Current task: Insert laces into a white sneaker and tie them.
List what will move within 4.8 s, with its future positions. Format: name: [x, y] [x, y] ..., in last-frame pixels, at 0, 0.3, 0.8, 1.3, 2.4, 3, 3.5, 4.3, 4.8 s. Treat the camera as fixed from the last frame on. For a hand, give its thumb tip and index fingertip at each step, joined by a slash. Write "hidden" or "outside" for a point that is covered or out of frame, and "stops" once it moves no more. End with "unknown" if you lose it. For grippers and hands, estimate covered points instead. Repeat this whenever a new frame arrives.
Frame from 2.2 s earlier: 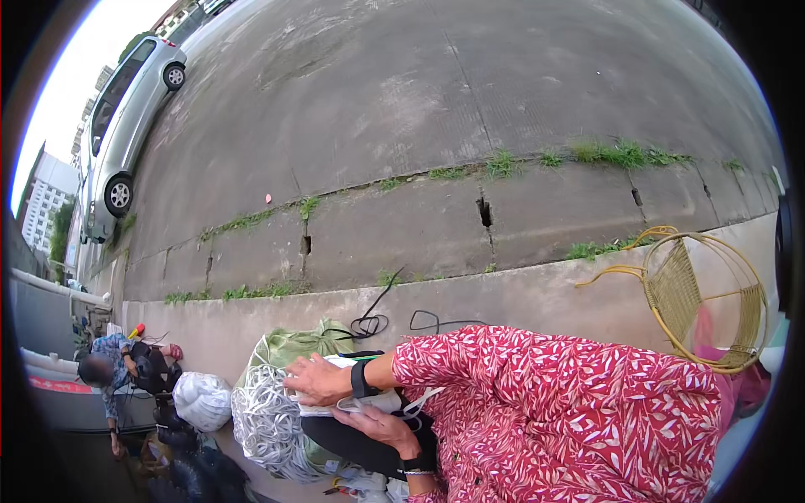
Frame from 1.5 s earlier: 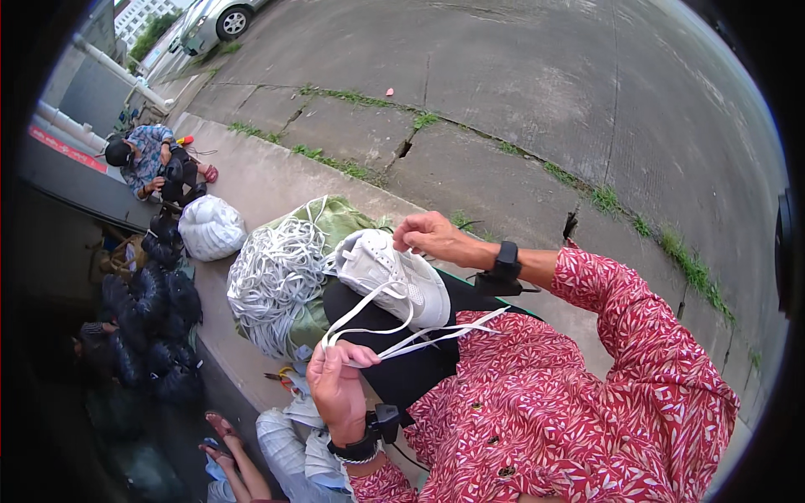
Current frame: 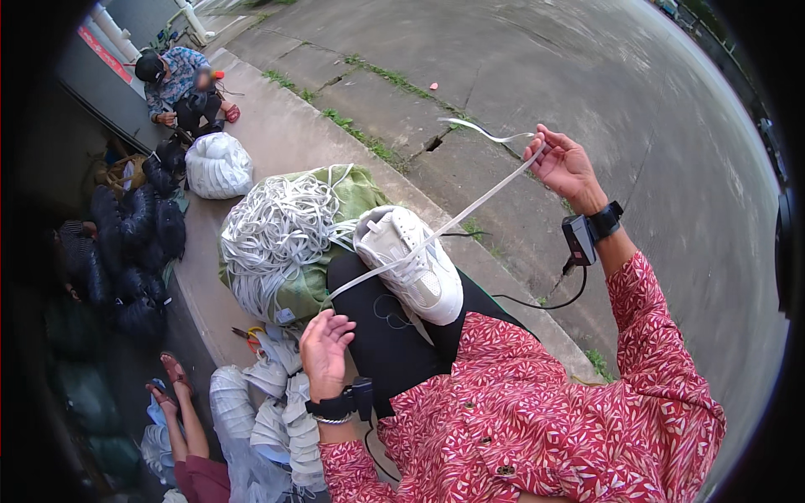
white sneaker: [409, 264] [409, 264] [409, 264] [409, 264] [409, 264] [409, 264] [428, 227] [426, 230] [421, 242]
white shoelace: [421, 245] [421, 250] [426, 253] [453, 253] [486, 233] [434, 226] [424, 236] [415, 239] [399, 247]
left hand: [322, 316]/[330, 311] [354, 280]/[374, 277] [239, 385]/[242, 389] [336, 195]/[337, 199] [399, 144]/[404, 146] [366, 234]/[372, 237] [401, 248]/[406, 259] [396, 249]/[390, 258] [381, 255]/[381, 266]
right hand: [549, 130]/[539, 127] [584, 133]/[575, 128] [646, 148]/[641, 144] [642, 202]/[639, 198] [664, 255]/[662, 254] [523, 196]/[520, 198] [451, 212]/[445, 207] [437, 216]/[425, 202] [407, 210]/[401, 191]

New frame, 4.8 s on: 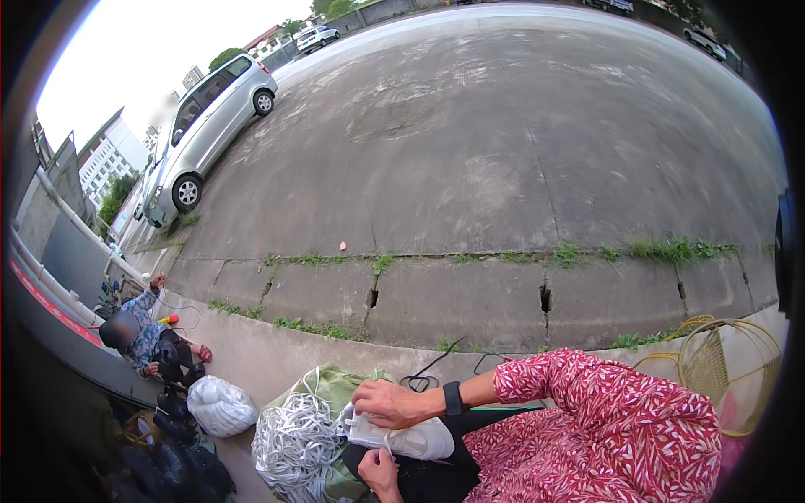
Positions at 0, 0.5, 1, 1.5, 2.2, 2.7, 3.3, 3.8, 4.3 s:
right hand: [374, 422]/[361, 413] [377, 446]/[370, 437] [373, 447]/[369, 441] [375, 445]/[372, 441] [371, 442]/[367, 438] [371, 444]/[370, 439] [369, 442]/[366, 437] [373, 443]/[368, 437] [382, 435]/[377, 435]

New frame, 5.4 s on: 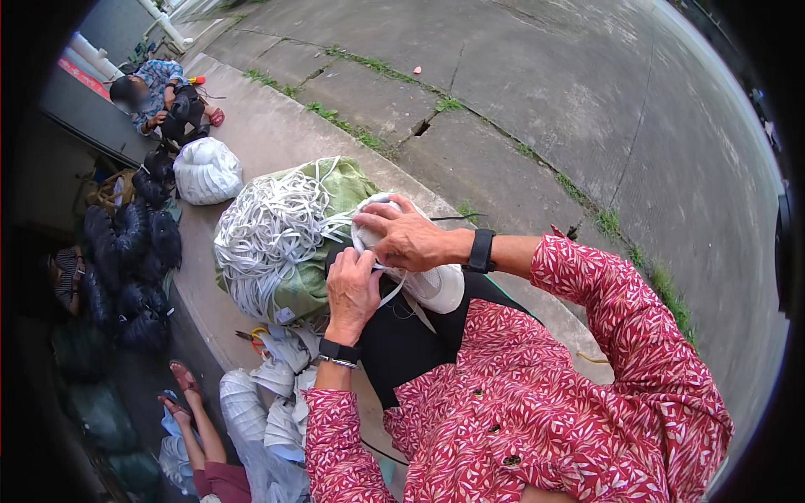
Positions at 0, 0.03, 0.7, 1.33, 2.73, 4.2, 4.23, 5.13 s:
white sneaker: [409, 262] [409, 261] [415, 249] [406, 253] [407, 251] [428, 247] [428, 247] [408, 254]
white shoelace: [394, 289] [393, 288] [427, 250] [378, 278] [362, 282] [395, 253] [400, 248] [399, 259]
left hand: [376, 272]/[369, 264] [377, 273]/[370, 265] [411, 257]/[409, 255] [448, 298]/[441, 290] [289, 328]/[290, 328] [270, 299]/[277, 301] [263, 311]/[269, 312] [400, 273]/[392, 262]
right hand: [390, 262]/[390, 258] [392, 261]/[391, 256] [433, 221]/[428, 216] [417, 238]/[405, 230] [401, 253]/[408, 244] [457, 152]/[453, 159] [480, 133]/[477, 139] [414, 242]/[412, 234]

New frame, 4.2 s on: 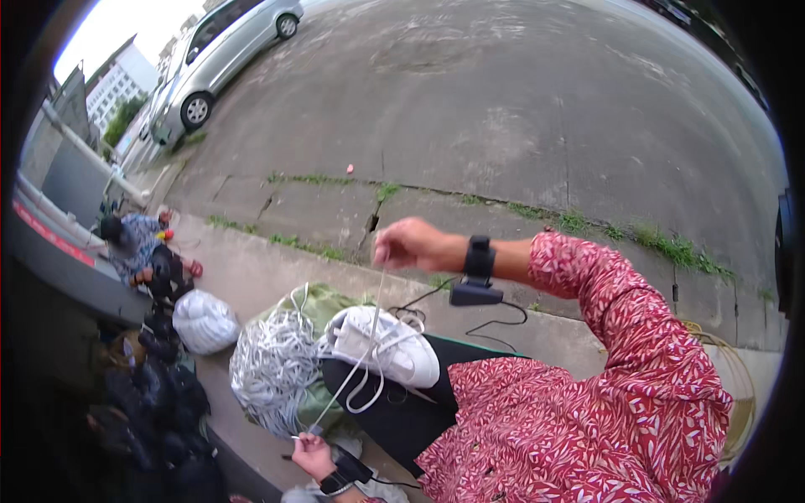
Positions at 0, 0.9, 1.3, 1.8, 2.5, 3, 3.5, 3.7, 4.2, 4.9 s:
white sneaker: [384, 346] [372, 357] stops
left hand: [293, 439]/[298, 438] [377, 373]/[366, 368] [371, 376]/[369, 376] [364, 374]/[361, 375] [367, 363]/[363, 361] [362, 365]/[359, 364] [378, 357]/[377, 360] [378, 355]/[372, 363] [365, 366]/[360, 372] [353, 376]/[361, 390]
right hand: [382, 235]/[381, 243] [375, 346]/[371, 340] [368, 348]/[369, 340] [373, 327]/[374, 317] [392, 349]/[374, 347] [386, 356]/[378, 351] [374, 342]/[369, 339] [371, 333]/[372, 339] [375, 351]/[362, 350] [376, 342]/[378, 336]

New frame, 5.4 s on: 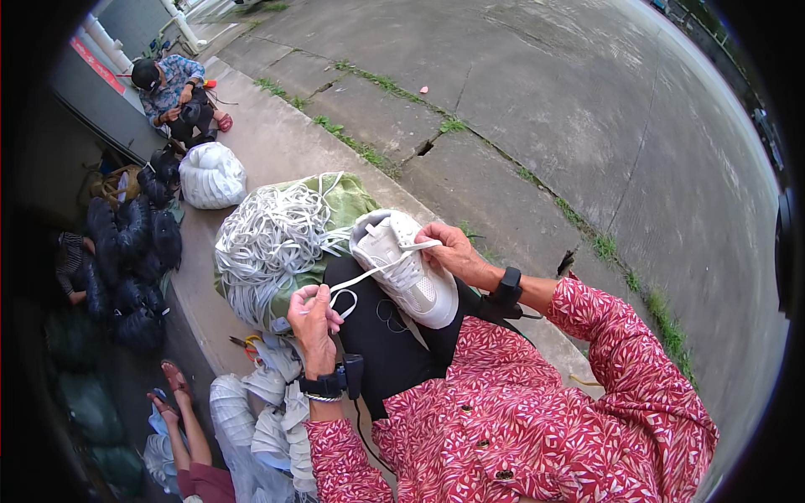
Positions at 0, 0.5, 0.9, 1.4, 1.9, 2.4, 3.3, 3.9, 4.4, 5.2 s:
white shoelace: [390, 263] [391, 263] [405, 254] [431, 251] [435, 259] [413, 265] [392, 270] [378, 296] [403, 267] [407, 266]
left hand: [327, 285]/[322, 286] [378, 278]/[377, 258] [372, 290]/[366, 268] [360, 276]/[369, 276] [377, 286]/[385, 294] [374, 278]/[370, 285] [367, 281]/[364, 256] [368, 283]/[362, 271] [397, 260]/[395, 251] [394, 251]/[391, 253]
right hand: [419, 248]/[419, 246] [408, 265]/[408, 253] [437, 227]/[432, 213] [609, 170]/[605, 165] [623, 219]/[620, 218] [523, 222]/[520, 223] [407, 243]/[405, 235] [379, 275]/[374, 267] [412, 252]/[414, 245] [420, 245]/[409, 238]

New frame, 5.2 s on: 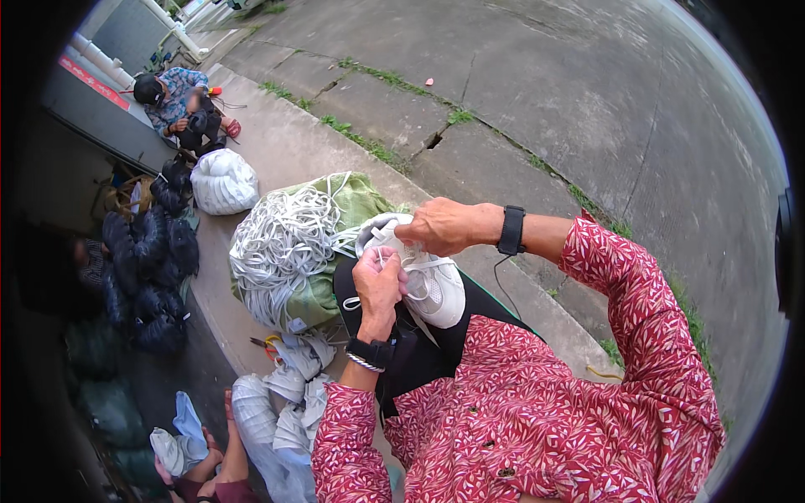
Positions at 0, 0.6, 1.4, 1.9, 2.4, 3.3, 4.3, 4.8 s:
white shoelace: [415, 265] [378, 283] [392, 281] [404, 271] [401, 272] [405, 268] [370, 289] [386, 283]
left hand: [401, 252]/[398, 253] [348, 298]/[348, 301] [426, 288]/[422, 284] [391, 263]/[386, 263] [391, 265]/[386, 262] [393, 263]/[386, 261] [422, 293]/[427, 283] [427, 296]/[430, 298]
right hand: [427, 244]/[416, 237] [400, 251]/[396, 244] [408, 247]/[409, 242] [414, 249]/[411, 239] [410, 253]/[409, 242] [407, 251]/[407, 243] [377, 280]/[377, 274] [380, 234]/[375, 223]

